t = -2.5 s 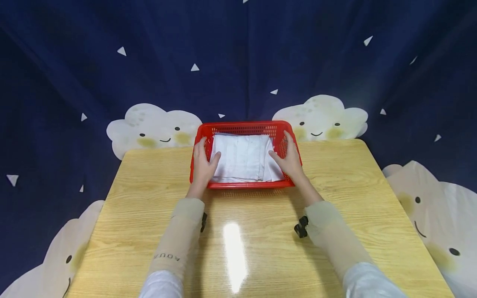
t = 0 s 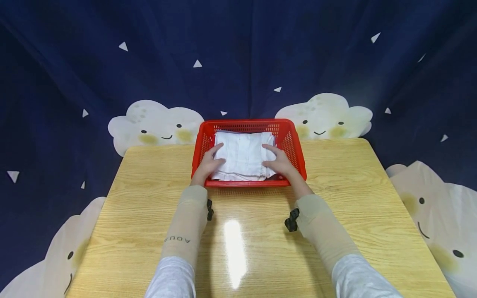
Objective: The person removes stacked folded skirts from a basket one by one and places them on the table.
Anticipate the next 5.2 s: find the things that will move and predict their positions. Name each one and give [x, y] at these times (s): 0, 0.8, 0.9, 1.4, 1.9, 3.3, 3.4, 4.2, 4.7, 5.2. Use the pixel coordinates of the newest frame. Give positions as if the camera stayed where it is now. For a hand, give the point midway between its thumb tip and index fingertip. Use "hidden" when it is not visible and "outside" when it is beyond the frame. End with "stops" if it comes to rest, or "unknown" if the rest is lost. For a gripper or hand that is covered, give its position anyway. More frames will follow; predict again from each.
folded white skirt: [243, 155] [244, 147] [243, 145] [232, 147] [212, 158] [155, 216] [153, 220] [150, 238] stops
left hand: [226, 151] [224, 139] [223, 138] [210, 138] [188, 149] [130, 212] [127, 216] [129, 230] [131, 233] [134, 235]
right hand: [264, 153] [269, 142] [268, 141] [258, 141] [241, 153] [183, 211] [180, 215] [178, 233] [179, 238] [179, 239]

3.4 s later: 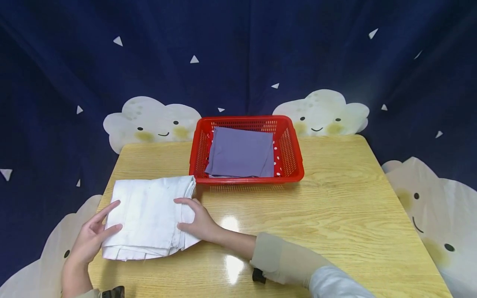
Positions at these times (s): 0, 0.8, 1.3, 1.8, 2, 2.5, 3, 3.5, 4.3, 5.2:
folded white skirt: [151, 218] [148, 235] [149, 238] stops
left hand: [124, 214] [126, 228] [128, 231] [131, 233] [131, 233] [130, 233] [134, 216] [157, 189] [206, 155] [220, 146]
right hand: [178, 212] [176, 230] [177, 235] [177, 237] [177, 236] [182, 232] [198, 215] [219, 189] [254, 156] [268, 145]

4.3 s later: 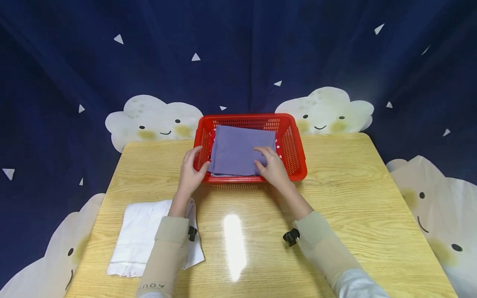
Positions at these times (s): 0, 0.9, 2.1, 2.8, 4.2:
left hand: [207, 154] [222, 144] [225, 147] [228, 149] [225, 144]
right hand: [256, 155] [270, 143] [267, 149] [263, 152] [268, 142]

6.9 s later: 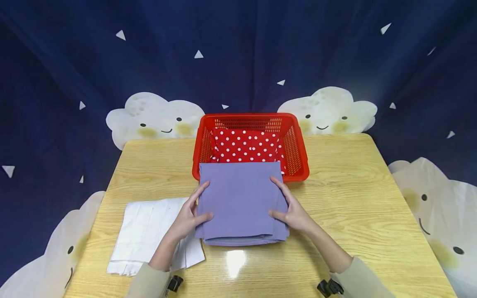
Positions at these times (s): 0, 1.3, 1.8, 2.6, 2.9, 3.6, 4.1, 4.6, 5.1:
folded purple skirt: [241, 203] [243, 226] stops
left hand: [213, 198] [218, 220] [219, 220] [222, 221] [221, 217] [218, 193] [217, 171] [222, 151] [226, 147]
right hand: [271, 194] [270, 218] [270, 219] [272, 219] [274, 219] [277, 191] [282, 169] [281, 154] [279, 147]

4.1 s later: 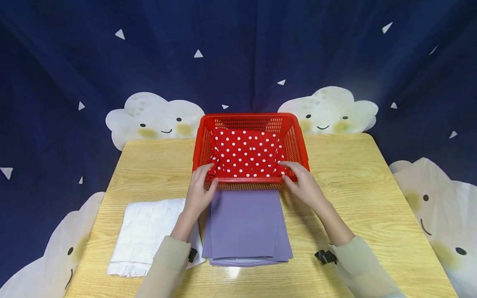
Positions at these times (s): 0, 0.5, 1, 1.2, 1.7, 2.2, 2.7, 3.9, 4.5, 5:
left hand: [218, 171] [222, 151] [226, 147] [226, 147] [227, 145] [228, 146] [229, 148] [229, 147] [228, 143] [229, 138]
right hand: [283, 169] [281, 154] [279, 147] [278, 146] [275, 147] [274, 148] [272, 150] [272, 148] [273, 143] [277, 139]

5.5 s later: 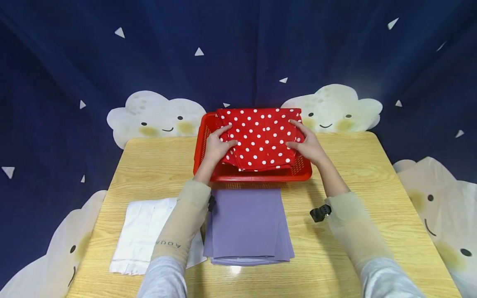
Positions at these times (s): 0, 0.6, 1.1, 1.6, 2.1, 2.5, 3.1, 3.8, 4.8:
folded red polka-dot skirt: [259, 138] [277, 146] [296, 161] [317, 180] [336, 199] [346, 212] [352, 222] [349, 228] [347, 227]
left hand: [236, 132] [249, 140] [265, 155] [286, 174] [305, 195] [316, 209] [323, 220] stops
right hand: [290, 132] [311, 137] [333, 152] [356, 174] [376, 194] [386, 206] [390, 218] [385, 220] [382, 221]

